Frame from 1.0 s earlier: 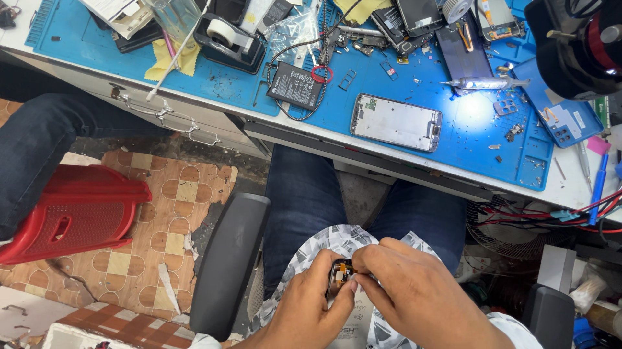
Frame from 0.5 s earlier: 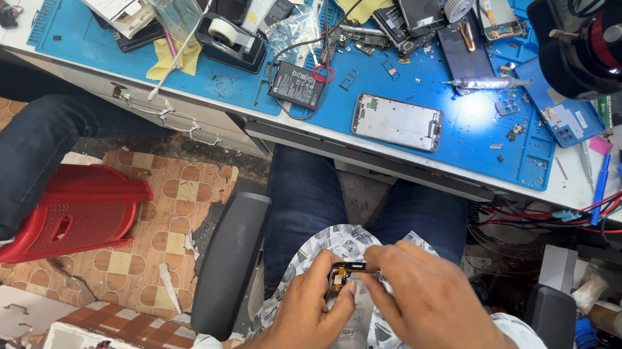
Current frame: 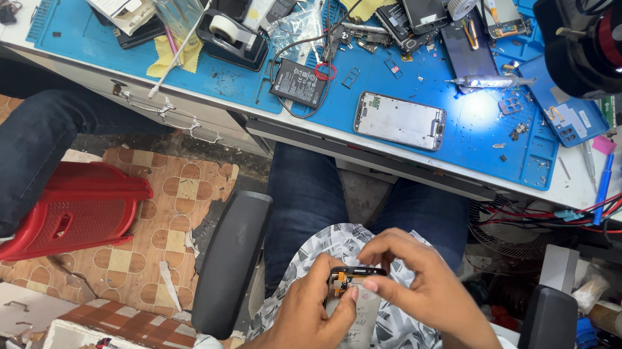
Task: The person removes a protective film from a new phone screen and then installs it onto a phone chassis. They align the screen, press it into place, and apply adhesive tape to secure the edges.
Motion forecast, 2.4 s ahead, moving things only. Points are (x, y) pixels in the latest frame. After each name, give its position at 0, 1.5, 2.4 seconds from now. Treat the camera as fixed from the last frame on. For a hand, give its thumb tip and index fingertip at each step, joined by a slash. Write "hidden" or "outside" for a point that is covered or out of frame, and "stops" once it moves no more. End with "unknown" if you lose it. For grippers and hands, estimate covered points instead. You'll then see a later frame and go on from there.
new phone screen with orange flex cable: (360, 318) (366, 308) (359, 305)
left hand: (352, 294)/(342, 283) (358, 322)/(342, 291) (354, 275)/(344, 248)
right hand: (364, 284)/(362, 263) (375, 319)/(386, 298) (383, 304)/(380, 257)

